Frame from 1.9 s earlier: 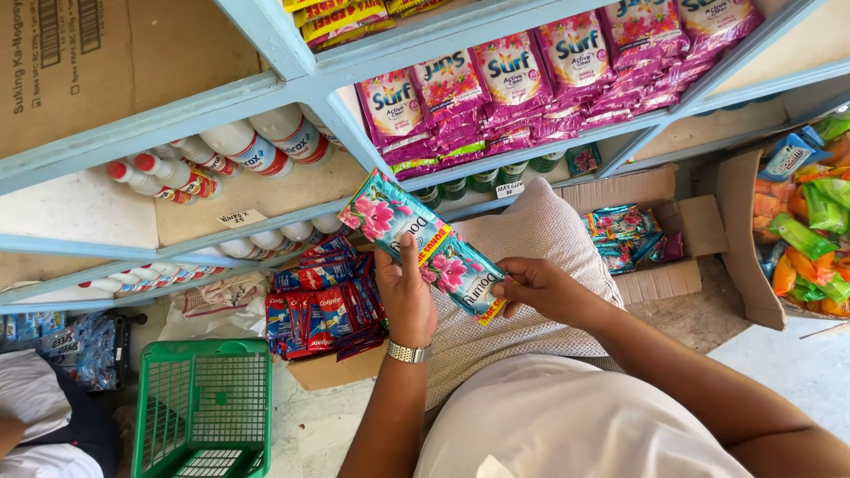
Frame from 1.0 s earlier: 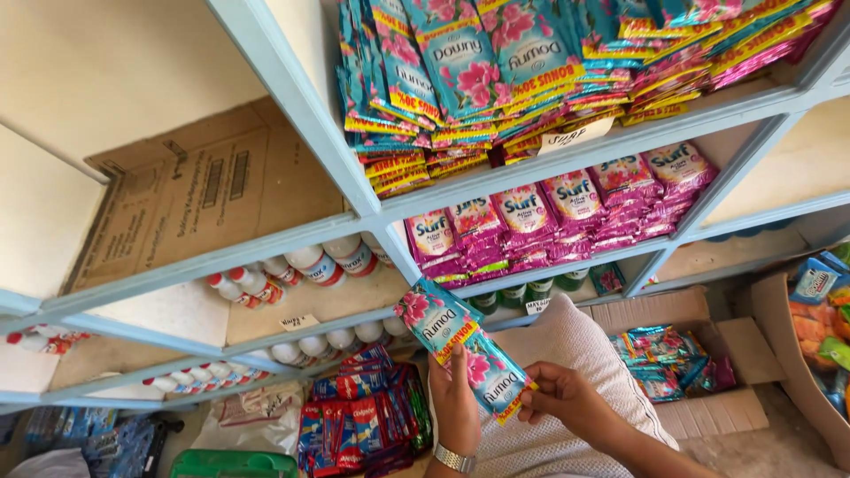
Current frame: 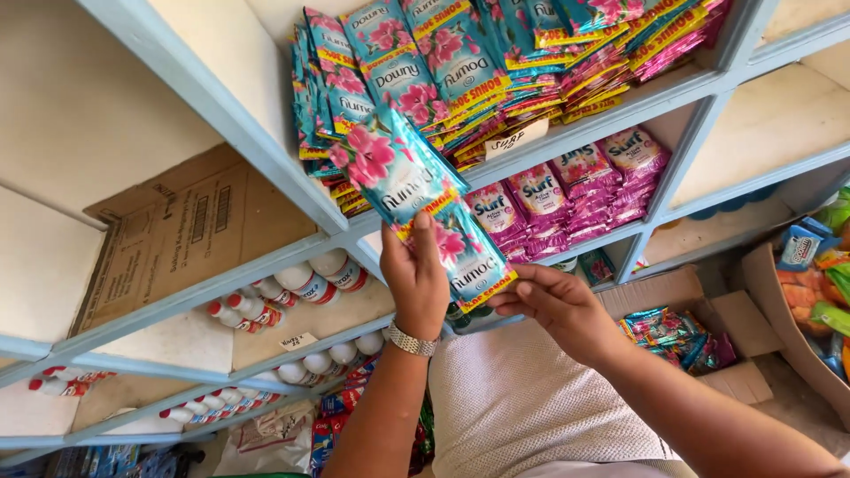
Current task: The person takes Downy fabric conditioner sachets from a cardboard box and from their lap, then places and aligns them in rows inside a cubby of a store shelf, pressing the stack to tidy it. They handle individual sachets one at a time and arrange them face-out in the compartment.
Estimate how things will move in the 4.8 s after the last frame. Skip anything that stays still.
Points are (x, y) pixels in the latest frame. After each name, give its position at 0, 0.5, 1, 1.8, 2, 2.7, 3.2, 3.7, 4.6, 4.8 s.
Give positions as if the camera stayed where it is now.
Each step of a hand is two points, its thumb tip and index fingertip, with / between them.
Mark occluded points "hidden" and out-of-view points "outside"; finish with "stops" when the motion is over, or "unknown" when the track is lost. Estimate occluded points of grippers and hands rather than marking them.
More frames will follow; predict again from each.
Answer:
teal floral Downy sachet strip: (428, 212) (400, 239) (398, 258) (501, 279) (528, 299) (454, 214) (426, 31) outside (437, 41) (440, 45)
left hand: (424, 222)/(426, 214) (389, 243)/(386, 227) (385, 273)/(381, 255) (484, 292)/(489, 285) (522, 309)/(514, 277) (438, 219)/(430, 183) (397, 2)/outside outside (409, 8)/outside (402, 4)/outside
right hand: (524, 286)/(500, 271) (495, 306)/(482, 298) (481, 328)/(478, 323) (528, 304)/(535, 256) (540, 299)/(540, 263) (502, 327)/(507, 275) (483, 153)/(469, 118) (482, 79)/(468, 47) (473, 129)/(457, 94) (478, 135)/(464, 105)

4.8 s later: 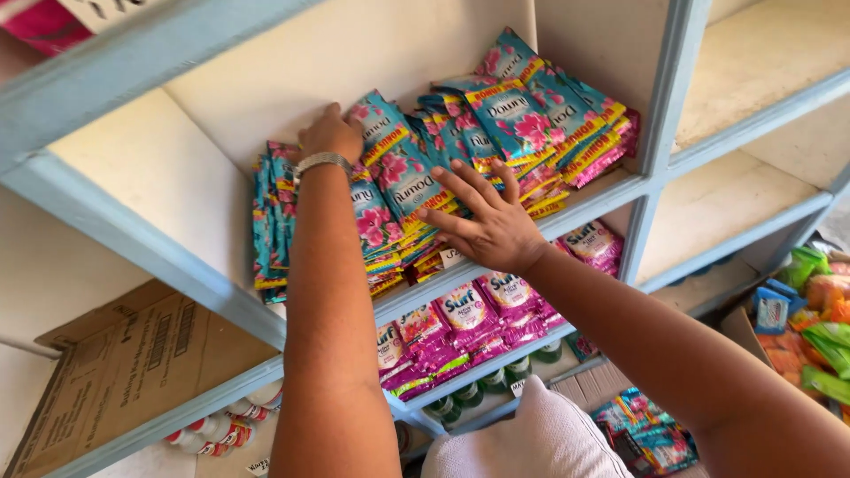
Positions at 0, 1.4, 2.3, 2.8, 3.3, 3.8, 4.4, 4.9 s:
teal floral Downy sachet strip: (394, 157) (385, 138) (389, 163) (389, 163) (389, 163) (389, 163) (389, 163) hidden
left hand: (357, 119)/(334, 105) (359, 90)/(356, 95) (490, 76)/(443, 59) (511, 95)/(478, 62) (515, 250)/(508, 219) (470, 471)/(466, 449) outside/(450, 475) (453, 469)/(452, 457)
right hand: (440, 238)/(421, 215) (437, 243)/(411, 220) (435, 246)/(428, 222) (438, 246)/(427, 219) (442, 241)/(428, 216) (458, 235)/(444, 211) (477, 287)/(464, 257) (538, 412)/(539, 374)

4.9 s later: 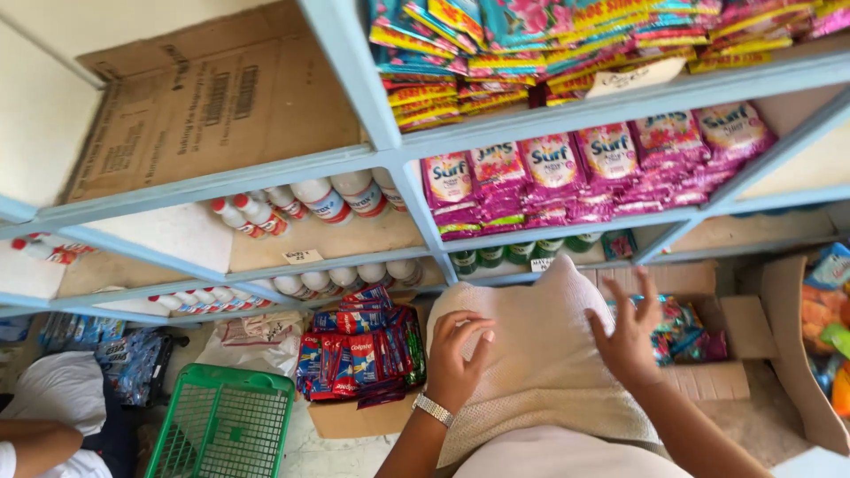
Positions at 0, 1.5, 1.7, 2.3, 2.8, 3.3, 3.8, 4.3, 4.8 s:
left hand: (492, 337)/(491, 327) (489, 326)/(488, 310) (496, 324)/(493, 309) (512, 315)/(502, 301) (518, 312)/(509, 297) (518, 310)/(509, 295) (515, 310)/(506, 296) (516, 313)/(506, 299) (513, 316)/(502, 303)
right hand: (585, 315)/(604, 281) (614, 385)/(617, 374) (604, 393)/(608, 379) (623, 375)/(628, 355) (587, 365)/(595, 331) (565, 365)/(567, 340) (601, 338)/(598, 332) (603, 331)/(629, 318) (586, 333)/(589, 323)

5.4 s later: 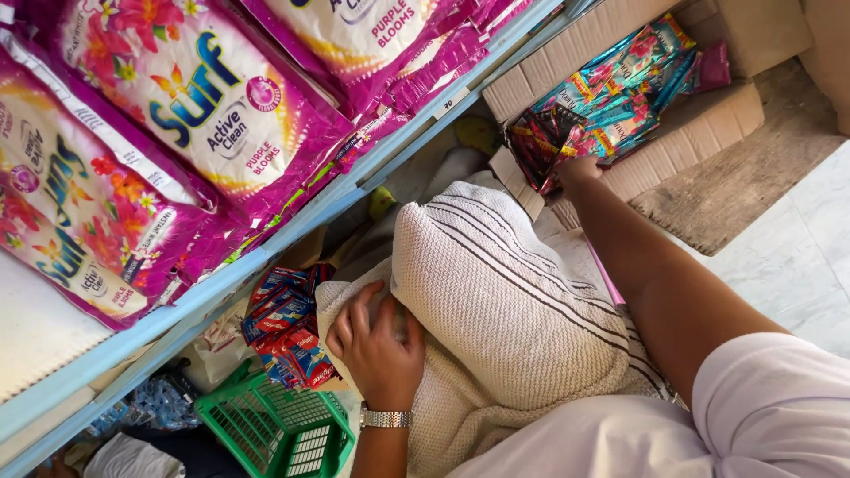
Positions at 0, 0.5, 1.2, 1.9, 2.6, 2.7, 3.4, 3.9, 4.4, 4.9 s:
teal floral Downy sachet strip: hidden (629, 113) (620, 130) (600, 135) (652, 178) (654, 186) (648, 173) (666, 270) (544, 415) (382, 429)
dark red sachet strip: (547, 143) (565, 140) (570, 136) (570, 136) (570, 136) (570, 136) (570, 136) (570, 136) (570, 136) hidden
left hand: (412, 310)/(394, 296) (416, 310)/(400, 297) (577, 227)/(582, 194) (585, 192)/(581, 158) (639, 220)/(638, 151) (640, 229)/(641, 156) (638, 200)/(626, 171) (658, 318)/(648, 298) (490, 324)/(570, 349) (336, 364)/(350, 320)
right hand: (552, 165)/(589, 157) (586, 142)/(593, 129) (594, 148)/(608, 131) (625, 132)/(618, 125) (706, 147)/(659, 149) (706, 148)/(675, 137) (667, 195)/(670, 181) (706, 287)/(711, 262) outside outside

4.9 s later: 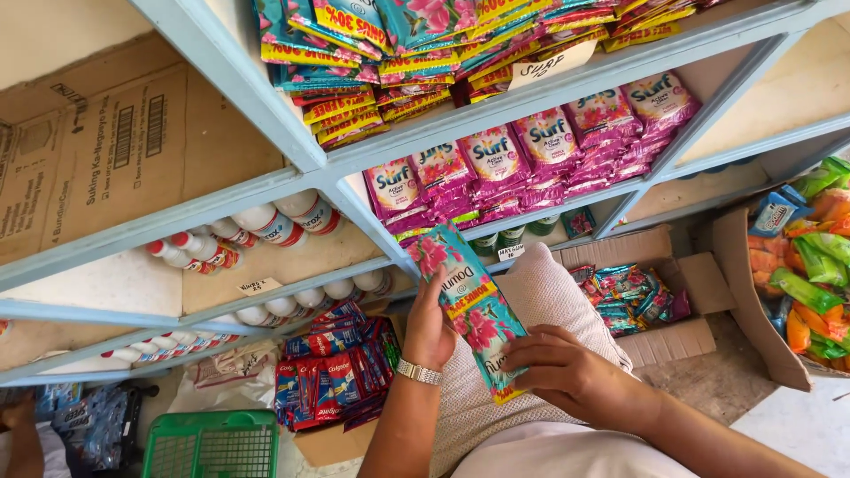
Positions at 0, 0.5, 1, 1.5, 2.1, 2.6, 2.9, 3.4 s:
teal floral Downy sachet strip: (469, 308) (483, 269) (538, 295) (522, 291) (539, 293) (553, 281) (558, 281) (554, 293)
left hand: (442, 269)/(450, 256) (479, 274)/(473, 255) (527, 307)/(526, 292) (444, 269)/(454, 259) (419, 269)/(399, 247) (425, 273)/(406, 250) (439, 284)/(423, 264) (437, 279)/(418, 262)
right hand: (527, 397)/(519, 389) (539, 353)/(522, 322) (553, 313)/(568, 292) (580, 296)/(577, 267) (694, 267)/(657, 271) (739, 206)/(704, 250) (749, 204)/(711, 246) (739, 217)/(673, 243)

